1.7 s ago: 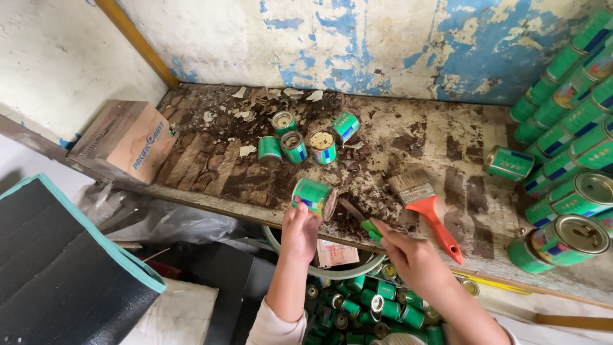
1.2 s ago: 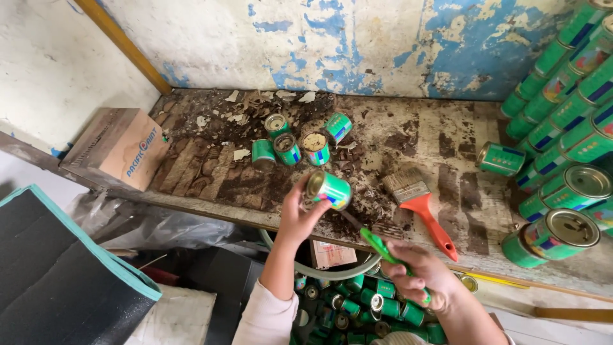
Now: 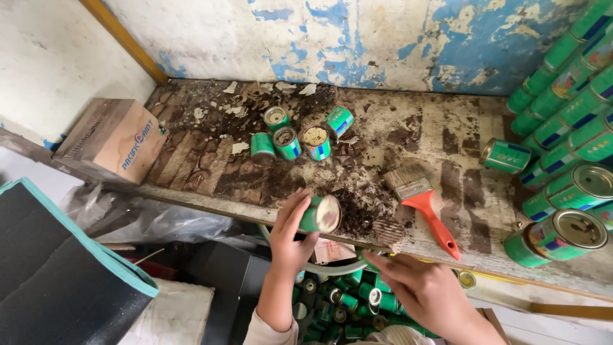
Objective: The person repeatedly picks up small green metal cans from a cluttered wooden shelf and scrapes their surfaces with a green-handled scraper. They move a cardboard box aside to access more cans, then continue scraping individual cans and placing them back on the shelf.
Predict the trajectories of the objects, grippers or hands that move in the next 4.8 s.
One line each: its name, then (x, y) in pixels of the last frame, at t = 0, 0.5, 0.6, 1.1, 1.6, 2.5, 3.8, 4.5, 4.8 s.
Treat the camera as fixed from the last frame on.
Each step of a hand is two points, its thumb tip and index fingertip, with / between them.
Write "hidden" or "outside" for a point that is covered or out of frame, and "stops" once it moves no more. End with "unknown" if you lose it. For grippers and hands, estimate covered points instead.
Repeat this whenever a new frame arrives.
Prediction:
small green metal can: (320, 214) (317, 215) (307, 219) (313, 216) (314, 215) (318, 218) (322, 221) (314, 221) (310, 218)
green-handled scraper: (372, 253) (352, 263) (351, 268) (370, 233) (377, 227) (355, 239) (348, 231) (355, 221) (351, 227)
left hand: (316, 222)/(308, 199) (313, 231)/(308, 202) (307, 212)/(303, 205) (305, 204)/(308, 202) (316, 217)/(315, 200) (330, 226)/(317, 202) (326, 215)/(317, 204) (307, 210)/(305, 207) (292, 216)/(299, 203)
right hand: (386, 275)/(366, 251) (369, 279)/(350, 252) (370, 282)/(347, 258) (386, 245)/(368, 229) (393, 236)/(374, 225) (371, 254)/(358, 235) (370, 256)/(349, 226) (370, 245)/(359, 213) (368, 252)/(353, 224)

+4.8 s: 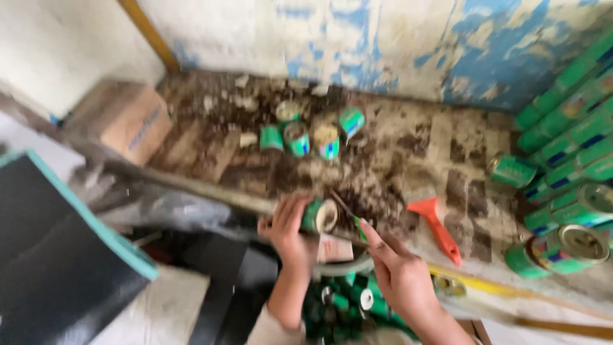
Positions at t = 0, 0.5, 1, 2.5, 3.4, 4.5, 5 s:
small green metal can: (319, 216) (305, 218) (325, 298) hidden hidden hidden hidden
small green metal can: (327, 141) (327, 141) (327, 141) (336, 198) (331, 215) (332, 225) (324, 222)
green-handled scraper: (360, 227) (396, 230) (389, 247) (366, 253) (395, 226) (372, 236) (386, 217)
left hand: (301, 212)/(309, 200) (317, 224)/(292, 212) (332, 307)/(306, 304) (323, 203)/(331, 199) (339, 226)/(332, 203) (351, 241)/(336, 224) (339, 235)/(316, 209)
right hand: (375, 253)/(363, 224) (405, 248)/(398, 223) (398, 263)/(390, 240) (379, 271)/(366, 242) (418, 243)/(400, 225) (397, 251)/(377, 238) (408, 240)/(400, 241)

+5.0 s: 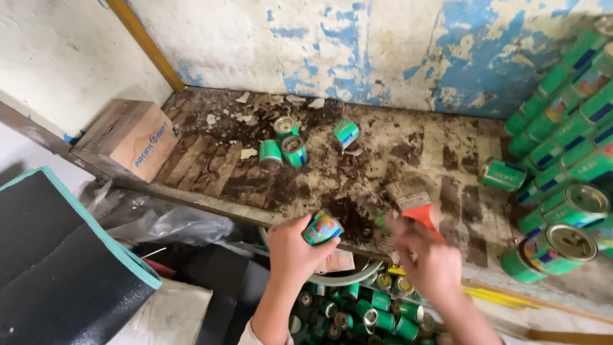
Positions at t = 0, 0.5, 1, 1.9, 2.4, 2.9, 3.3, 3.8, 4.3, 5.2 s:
green-handled scraper: (381, 221) (369, 220) (362, 223) (371, 224) (344, 230) (350, 231) (349, 237) (373, 222) (370, 219) (360, 232)
left hand: (336, 239)/(313, 215) (338, 235)/(315, 208) (335, 237)/(321, 213) (315, 229)/(315, 219) (301, 223)/(317, 223) (317, 232)/(331, 228) (327, 240)/(327, 227) (329, 237)/(329, 223) (314, 232)/(325, 219) (322, 227)/(332, 231)
right hand: (403, 243)/(395, 244) (379, 233)/(382, 240) (375, 231)/(371, 242) (384, 236)/(374, 222) (357, 246)/(346, 242) (365, 249)/(354, 231) (364, 254)/(353, 230) (384, 237)/(377, 216) (381, 234)/(380, 238) (375, 245)/(364, 227)

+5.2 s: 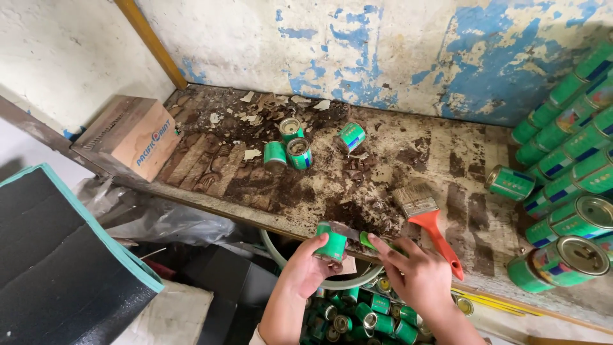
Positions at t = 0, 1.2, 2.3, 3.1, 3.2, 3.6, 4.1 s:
small green metal can: (330, 241) (322, 240) (318, 222) (325, 199) stops
green-handled scraper: (368, 240) (357, 247) (360, 253) (369, 241) (365, 241) (363, 255) (375, 249)
left hand: (328, 233)/(338, 237) (308, 226)/(330, 227) (297, 216)/(323, 218) (324, 202)/(328, 194) (321, 201)/(327, 192) (324, 201)/(323, 193) (317, 207)/(328, 199)
right hand: (382, 253)/(372, 235) (374, 265)/(366, 266) (379, 268)/(367, 246) (381, 254)/(370, 233) (377, 259)/(372, 239) (376, 261)/(357, 250) (388, 256)/(372, 247)

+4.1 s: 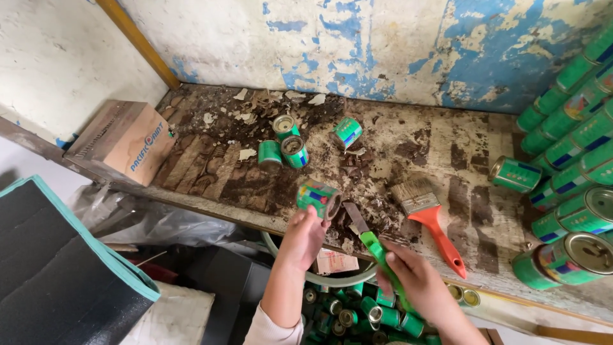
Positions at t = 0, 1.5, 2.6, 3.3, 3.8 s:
small green metal can: (318, 199) (315, 211) (318, 218) (317, 223) (309, 224)
green-handled scraper: (374, 249) (355, 267) (362, 243) (352, 283) (380, 265)
left hand: (313, 208)/(325, 199) (309, 217)/(321, 196) (312, 223)/(323, 200) (307, 233)/(325, 205) (302, 216)/(312, 206)
right hand: (388, 256)/(372, 246) (367, 271)/(350, 244) (376, 274)/(362, 239) (364, 288)/(348, 260) (391, 272)/(373, 243)

